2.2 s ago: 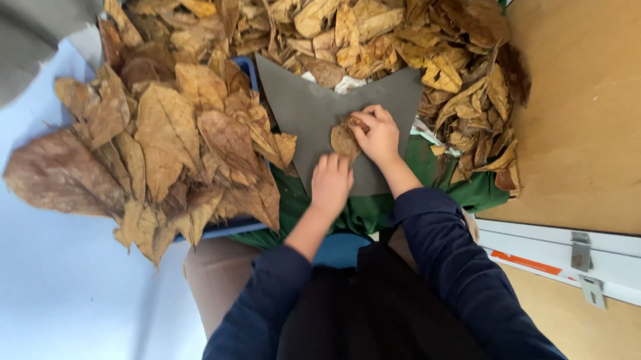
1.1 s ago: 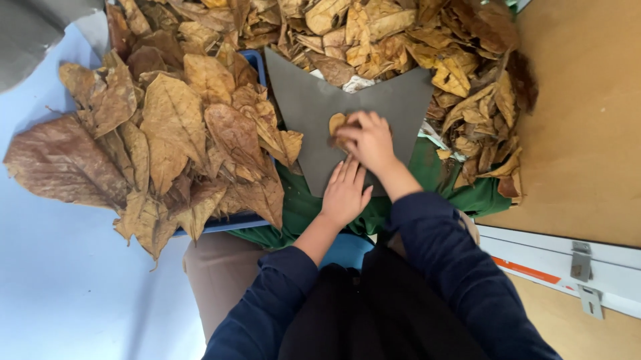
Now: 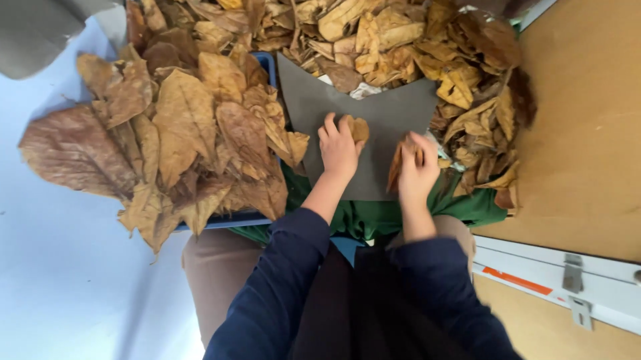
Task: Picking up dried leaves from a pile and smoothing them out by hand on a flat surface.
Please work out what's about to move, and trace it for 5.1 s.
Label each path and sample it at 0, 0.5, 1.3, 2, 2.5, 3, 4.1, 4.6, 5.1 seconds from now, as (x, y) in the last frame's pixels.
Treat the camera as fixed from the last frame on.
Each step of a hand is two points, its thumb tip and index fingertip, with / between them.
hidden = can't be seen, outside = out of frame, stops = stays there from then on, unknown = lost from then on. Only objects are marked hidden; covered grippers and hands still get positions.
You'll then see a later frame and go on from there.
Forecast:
crumpled brown wiping rag: (399, 163) (357, 172) (371, 164) (367, 165) (363, 165) (361, 165) (406, 161) (410, 175) (410, 174)
small heart-shaped yellow leaf: (356, 130) (288, 138) (108, 71) stops
bunch of dried yellow leaves: hidden hidden (469, 25) outside outside (337, 26) hidden hidden hidden
ragged leaf with reddish and tan sides: hidden hidden hidden hidden hidden (386, 57) (328, 39) (373, 114) (379, 149)
left hand: (362, 146)/(347, 120) (291, 145)/(285, 126) (477, 59)/(480, 52) (484, 1)/(494, 0) outside (308, 9)/(306, 18) (309, 55)/(316, 68) (355, 129)/(353, 132) (339, 137)/(339, 128)
right hand: (403, 146)/(410, 133) (358, 176)/(355, 164) (366, 165)/(365, 157) (362, 167)/(365, 164) (360, 165)/(356, 156) (357, 165)/(353, 156) (399, 152)/(406, 135) (402, 166)/(409, 152) (400, 166)/(406, 154)

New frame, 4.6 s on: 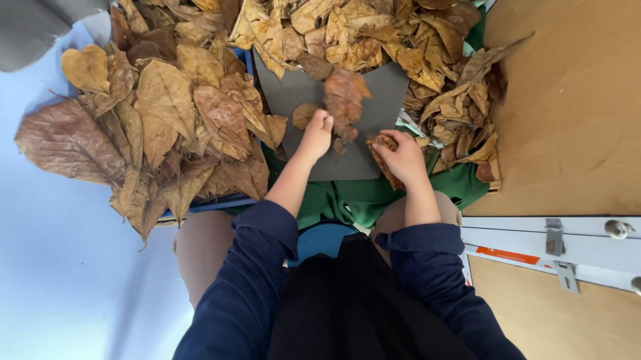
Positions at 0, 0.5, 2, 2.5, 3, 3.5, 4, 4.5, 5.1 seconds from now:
crumpled brown wiping rag: (384, 155) (384, 155) (336, 96) (328, 119) (332, 140) (355, 116) (381, 165) (356, 129) (340, 92)
ragged leaf with reddish and tan sides: (345, 100) (352, 132) (330, 122) (329, 118) (330, 113) (331, 114) (330, 103) (328, 111) (330, 115)
left hand: (329, 116)/(329, 119) (313, 124)/(312, 115) (348, 179)/(340, 155) (348, 180)/(340, 155) (349, 179)/(341, 156) (346, 149)/(339, 143) (331, 131)/(328, 129) (336, 168)/(335, 148) (349, 174)/(335, 148)
right hand: (375, 146)/(381, 133) (373, 147)/(380, 135) (335, 101)/(332, 92) (330, 125)/(325, 122) (330, 144)/(320, 141) (352, 108)/(351, 97) (378, 155)/(379, 143) (355, 131)/(353, 116) (338, 97)/(336, 86)

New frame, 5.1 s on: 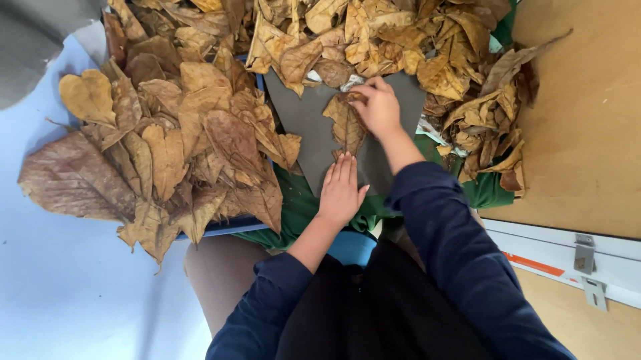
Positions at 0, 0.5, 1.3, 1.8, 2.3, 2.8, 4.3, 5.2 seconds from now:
crumpled brown wiping rag: (357, 98) (349, 109) (365, 92) (354, 107) (394, 172) (368, 167) (368, 161) (365, 159)
ragged leaf with reddish and tan sides: (347, 124) (343, 121) (348, 120) (345, 121) (347, 113) (132, 85) (147, 87) (147, 87)
left hand: (368, 187)/(353, 160) (368, 187)/(353, 160) (363, 185)/(355, 158) (363, 186)/(355, 159) (363, 144)/(355, 140) (145, 154)/(146, 155) unknown
right hand: (354, 103)/(353, 92) (348, 115)/(343, 111) (366, 98)/(362, 88) (353, 113)/(349, 107) (394, 155)/(398, 143) (369, 162)/(365, 151) (366, 156)/(361, 147) (365, 159)/(360, 147)

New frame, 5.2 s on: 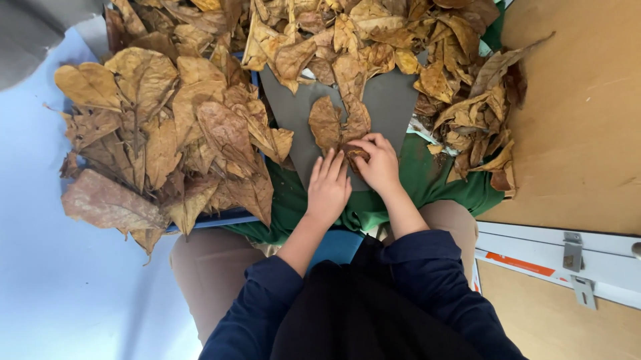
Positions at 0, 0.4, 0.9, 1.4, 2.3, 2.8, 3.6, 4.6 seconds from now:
crumpled brown wiping rag: (356, 155) (337, 142) (347, 92) (342, 78) (399, 50) (409, 155) (395, 146) (335, 143)
left hand: (347, 176)/(346, 162) (355, 183)/(350, 161) (354, 181)/(350, 156) (352, 182)/(349, 156) (356, 152)/(346, 138) (333, 143)/(330, 145) (355, 192)/(353, 166) (352, 188)/(351, 163)
right hand: (356, 155)/(351, 143) (338, 145)/(329, 137) (352, 89)/(341, 86) (341, 76)/(336, 73) (400, 31)/(401, 21) (415, 136)/(418, 128) (382, 146)/(404, 127) (336, 137)/(325, 138)

